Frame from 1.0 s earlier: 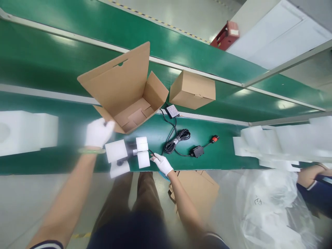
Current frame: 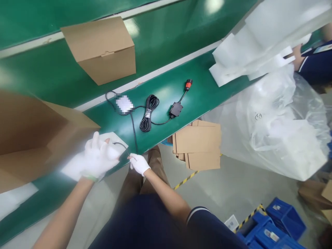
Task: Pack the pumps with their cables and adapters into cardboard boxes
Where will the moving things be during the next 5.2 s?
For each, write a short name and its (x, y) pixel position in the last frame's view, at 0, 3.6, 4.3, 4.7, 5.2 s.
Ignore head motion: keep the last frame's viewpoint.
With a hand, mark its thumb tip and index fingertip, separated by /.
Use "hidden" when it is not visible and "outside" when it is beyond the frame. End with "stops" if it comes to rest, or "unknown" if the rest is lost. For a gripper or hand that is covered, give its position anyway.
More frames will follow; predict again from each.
cardboard box with hinged lid: (39, 142) hidden outside stops
pump in white foam: (99, 156) hidden (42, 159) stops
silver-labelled power adapter: (124, 104) (124, 104) (123, 112) (123, 113) (117, 140)

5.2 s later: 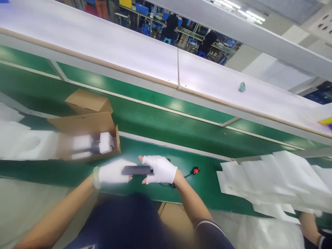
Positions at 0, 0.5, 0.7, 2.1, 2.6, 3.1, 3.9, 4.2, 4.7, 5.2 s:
pump in white foam: (93, 145) (93, 145) (93, 145) (86, 141) (89, 143) stops
silver-labelled power adapter: (137, 170) (104, 145) (101, 139) hidden hidden hidden hidden hidden hidden hidden
coiled black cable: (159, 166) (159, 166) (159, 166) (159, 166) (159, 166) (142, 178) (103, 197) (109, 179) (130, 171) (125, 155)
black junction box with red connector: (172, 179) (172, 179) (172, 179) (172, 179) (172, 179) (172, 179) (144, 215) (133, 204) (117, 188) (104, 174)
left hand: (130, 177)/(133, 173) (95, 156)/(101, 150) (93, 157)/(98, 147) (84, 147)/(88, 145) (82, 146)/(86, 138) (125, 179)/(137, 166) (65, 225)/(66, 222) (76, 201)/(74, 193) (90, 186)/(108, 166) (95, 155)/(103, 141)
right hand: (143, 179)/(141, 162) (91, 151)/(97, 144) (96, 143)/(102, 139) (89, 135)/(91, 136) (137, 160)/(143, 156) (137, 185)/(141, 182) outside (130, 236)/(132, 208) (124, 175)/(123, 164) (109, 149)/(112, 138)

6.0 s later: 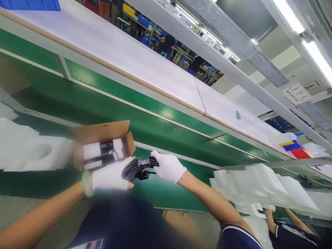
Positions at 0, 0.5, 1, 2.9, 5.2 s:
coiled black cable: (139, 167) (132, 159) (126, 159) (121, 152) (120, 146)
black junction box with red connector: (143, 175) (126, 175) hidden (124, 164) (126, 165)
left hand: (133, 181)/(140, 164) (126, 161)/(127, 156) unknown
right hand: (156, 166)/(151, 156) (128, 170)/(140, 145) (128, 173)/(126, 148) (114, 145)/(114, 146) (127, 156)/(127, 156)

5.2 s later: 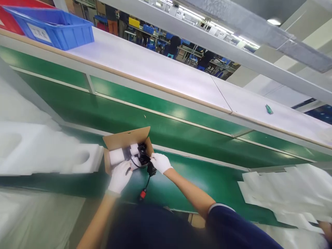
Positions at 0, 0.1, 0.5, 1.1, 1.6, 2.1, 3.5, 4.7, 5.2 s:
black junction box with red connector: (151, 169) (153, 169) (152, 176) (132, 158) (132, 153) (133, 152) (134, 156) stops
left hand: (131, 169)/(132, 166) (131, 170)/(132, 167) (141, 164)/(131, 163) (143, 172)/(141, 170) (138, 173)/(139, 171) (135, 172)/(137, 168) unknown
right hand: (152, 160)/(152, 160) (156, 165)/(156, 164) (152, 181)/(149, 177) (137, 160)/(139, 163) (127, 161)/(130, 149) (131, 157)/(133, 148) (134, 154)/(134, 147) (137, 184)/(131, 176) (134, 170)/(131, 167)

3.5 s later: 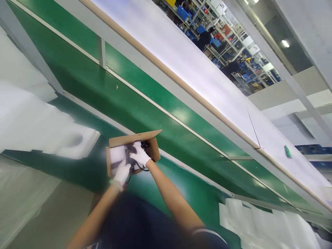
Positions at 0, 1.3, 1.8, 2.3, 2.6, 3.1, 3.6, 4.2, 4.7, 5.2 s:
cardboard box with hinged lid: (132, 152) (132, 152) (132, 152) (132, 152) (138, 153) (137, 152) (137, 152) (136, 149) (142, 157) (143, 161)
coiled black cable: (145, 147) (145, 147) (145, 147) (145, 147) (145, 147) (145, 147) hidden hidden (154, 155) (154, 155)
right hand: (132, 152)/(134, 144) (126, 187)/(122, 176) (127, 171)/(125, 165) (124, 171)/(122, 167) (159, 156)/(161, 149) (152, 163)/(152, 163) unknown

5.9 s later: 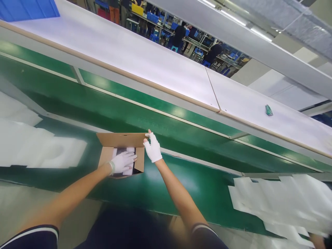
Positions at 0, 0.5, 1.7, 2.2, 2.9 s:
cardboard box with hinged lid: (122, 154) (120, 162) (122, 159) stops
left hand: (131, 167)/(137, 160) (98, 173)/(99, 166) (102, 173)/(105, 168) (106, 173)/(109, 168) (111, 173)/(111, 165)
right hand: (145, 141)/(147, 133) (139, 171)/(144, 160) (138, 172)/(135, 165) (136, 171)/(132, 169) (121, 174)/(120, 175)

